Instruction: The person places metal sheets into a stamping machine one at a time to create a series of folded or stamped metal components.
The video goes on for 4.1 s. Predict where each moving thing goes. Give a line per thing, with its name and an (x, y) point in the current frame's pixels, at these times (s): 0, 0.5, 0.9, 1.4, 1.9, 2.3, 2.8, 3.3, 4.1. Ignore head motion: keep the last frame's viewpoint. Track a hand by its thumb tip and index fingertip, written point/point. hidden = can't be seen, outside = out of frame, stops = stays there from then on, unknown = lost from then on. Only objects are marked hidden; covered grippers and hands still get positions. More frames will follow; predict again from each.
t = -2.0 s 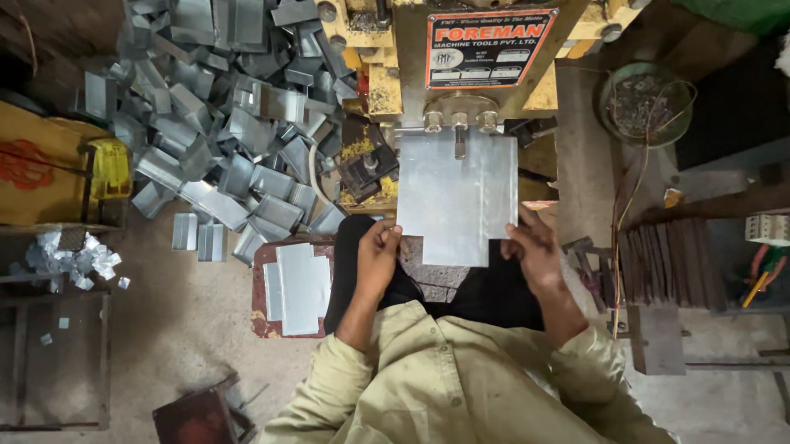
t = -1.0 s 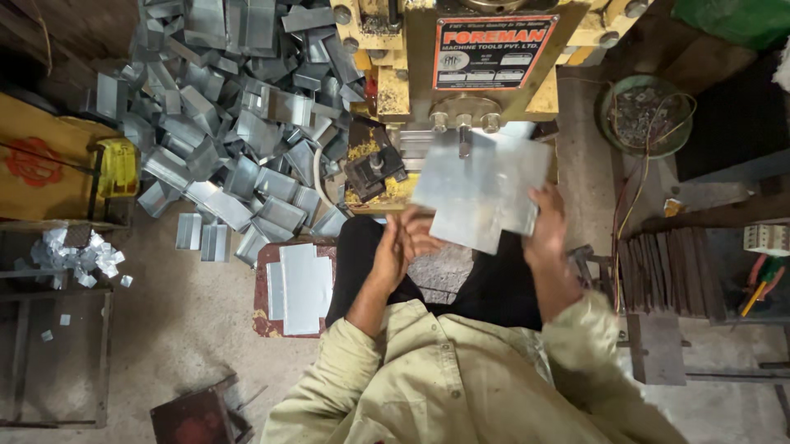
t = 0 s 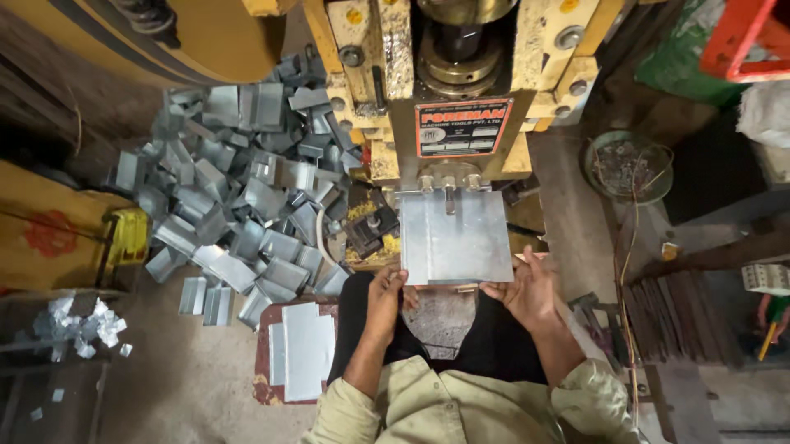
plain notched metal sheet: (456, 237) (463, 225) (476, 229) (449, 228) (450, 220) (456, 214) (464, 243) (449, 213) (462, 252)
left hand: (404, 270)/(409, 271) (381, 263)/(405, 269) (408, 269)/(434, 266) (419, 264)/(419, 253) (434, 296)/(437, 291) (453, 238)/(462, 255) (385, 267)/(418, 248) (414, 247)/(401, 224) (412, 280)/(415, 286)
right hand: (531, 247)/(489, 254) (546, 238)/(493, 245) (517, 237)/(513, 227) (467, 263)/(451, 275) (471, 267)/(453, 266) (513, 271)/(478, 280) (508, 260)/(516, 231) (476, 243)/(496, 217) (514, 252)/(520, 240)

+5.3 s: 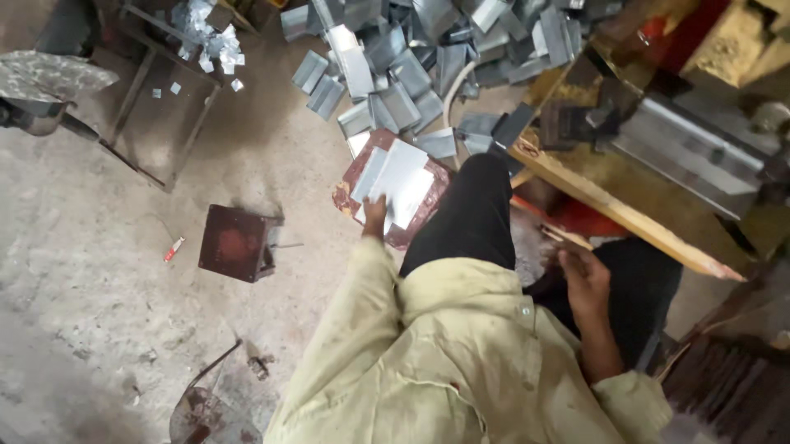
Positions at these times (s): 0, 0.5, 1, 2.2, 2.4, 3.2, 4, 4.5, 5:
notched metal sheet with JSW logo: (395, 183) (395, 186) (390, 191) (572, 185) (587, 189) (626, 194) (666, 174) (663, 211) (633, 199)
left hand: (389, 172)/(368, 174) (386, 209)/(374, 219) (359, 206)/(353, 216) (504, 230)/(541, 223) (529, 253)/(583, 240) (550, 186)/(555, 188) (540, 154)/(575, 167) (567, 232)/(612, 222) (558, 202)/(561, 201)
right hand: (564, 255)/(557, 248) (557, 258)/(549, 251) (558, 254)/(549, 248) (609, 260)/(574, 240) (620, 259)/(609, 235) (656, 268)/(688, 246) (757, 251)/(724, 217) (626, 287)/(602, 275) (689, 274)/(652, 253)

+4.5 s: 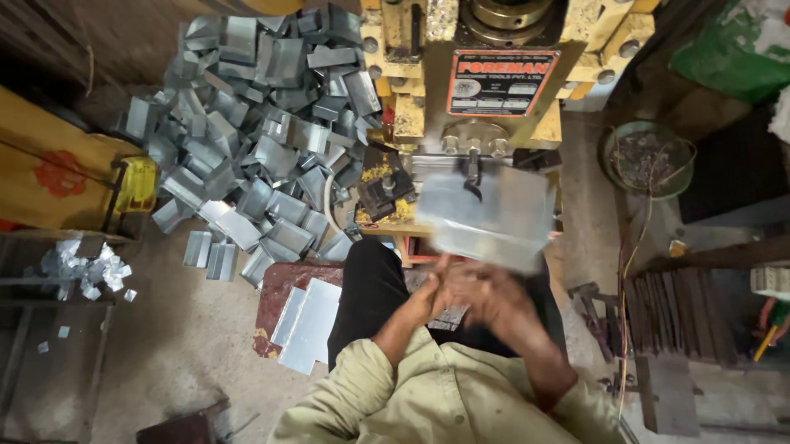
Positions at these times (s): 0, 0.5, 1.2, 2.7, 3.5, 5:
notched metal sheet with JSW logo: (484, 218) (470, 219) (464, 209) (473, 203) (465, 203) (465, 184)
left hand: (430, 270)/(461, 244) (423, 250)/(428, 247) (384, 223)/(414, 233) (433, 244)/(435, 232) (443, 289)/(452, 285) (426, 219)/(411, 193)
right hand: (501, 286)/(481, 286) (538, 249)/(511, 248) (554, 227)/(505, 224) (475, 253)/(470, 244) (476, 243)/(468, 244) (487, 218)/(513, 189)

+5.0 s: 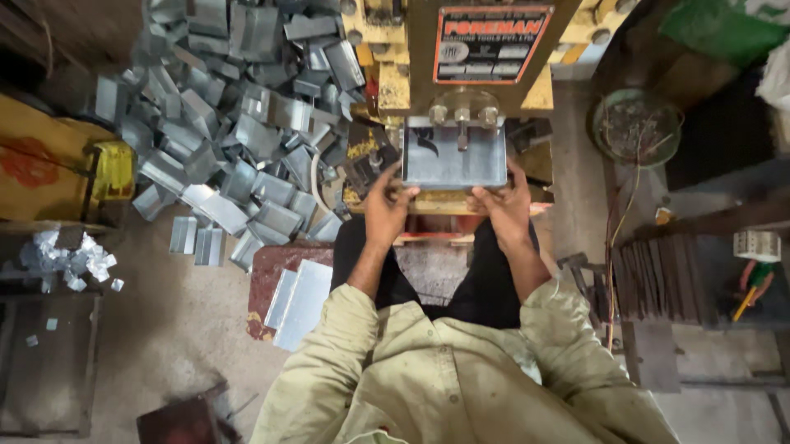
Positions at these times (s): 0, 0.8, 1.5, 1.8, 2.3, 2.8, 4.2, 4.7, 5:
notched metal sheet with JSW logo: (454, 155) (465, 192) (368, 245) (286, 289) hidden hidden hidden hidden hidden
shiny notched metal sheet: (299, 305) (299, 305) (299, 305) (299, 305) (299, 305) (299, 305) (456, 193) (453, 184) (455, 186)
left hand: (415, 193)/(399, 167) (412, 220)/(411, 211) (342, 259)/(340, 255) (300, 299)/(288, 302) (178, 148)/(187, 132) (290, 349)/(270, 371) (453, 283)/(454, 239) (402, 212)/(411, 205) (391, 205)/(412, 210)
right hand: (477, 190)/(502, 159) (519, 193)/(502, 188) (413, 264)/(404, 234) (402, 258)/(397, 254) (413, 247)/(410, 248) (409, 260)/(407, 262) (489, 229)/(489, 209) (500, 205)/(509, 177) (521, 193)/(508, 176)

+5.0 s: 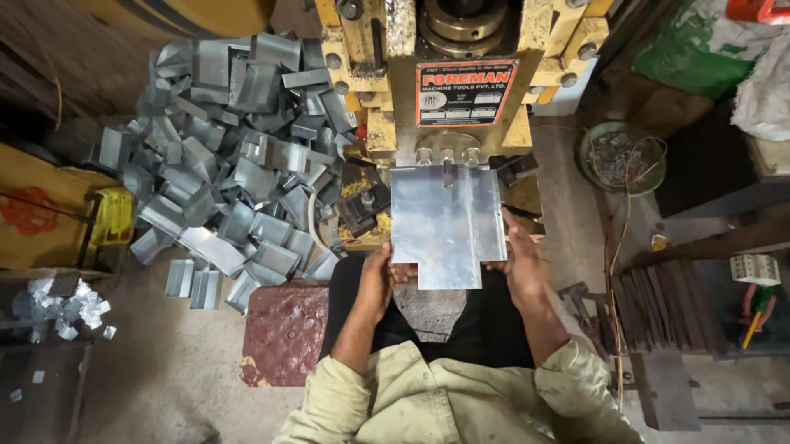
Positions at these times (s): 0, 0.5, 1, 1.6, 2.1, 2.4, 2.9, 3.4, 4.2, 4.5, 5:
shiny notched metal sheet: (447, 224) (449, 214) (469, 237) (445, 221) (446, 214) (457, 195) (476, 214) (448, 208) (453, 196) (458, 239) (448, 192)
left hand: (385, 245)/(406, 249) (374, 244)/(404, 232) (442, 263)/(437, 246) (404, 262)/(408, 250) (382, 243)/(407, 252) (368, 247)/(404, 245) (419, 254)/(436, 247) (416, 252)/(416, 235) (453, 223)/(456, 243) (364, 224)/(412, 230) (409, 226)/(395, 199)
right hand: (512, 229)/(499, 213) (505, 197)/(493, 196) (534, 296)/(523, 284) (531, 258)/(487, 248) (540, 238)/(482, 234) (546, 235)/(489, 231) (510, 244)/(514, 227) (466, 246)/(457, 247) (518, 235)/(484, 237) (513, 235)/(506, 218) (473, 222)/(498, 194)

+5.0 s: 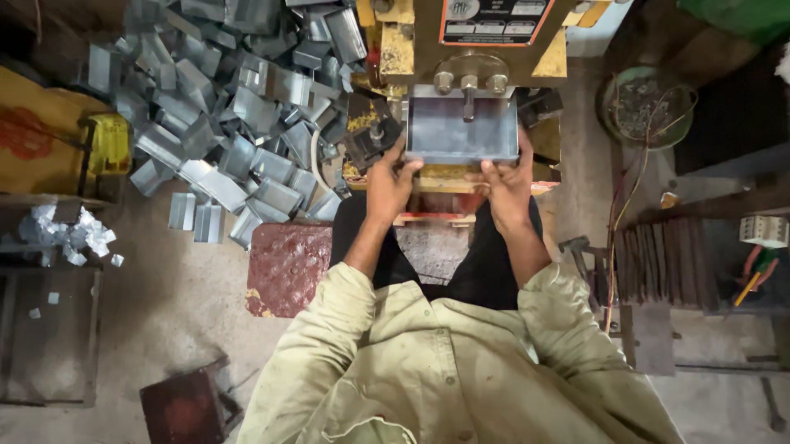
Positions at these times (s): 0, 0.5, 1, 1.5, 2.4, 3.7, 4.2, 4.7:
shiny notched metal sheet: (462, 128) (466, 124) (463, 177) (290, 224) hidden hidden hidden hidden
left hand: (418, 163)/(404, 133) (426, 159)/(396, 138) (409, 195)/(407, 186) (290, 251)/(286, 245) (361, 152)/(350, 156) (132, 385)/outside (120, 370)/outside (146, 344)/outside
right hand: (485, 162)/(514, 133) (482, 163)/(523, 129) (508, 185)/(517, 173) (402, 254)/(392, 245) (446, 239)/(442, 234) unknown

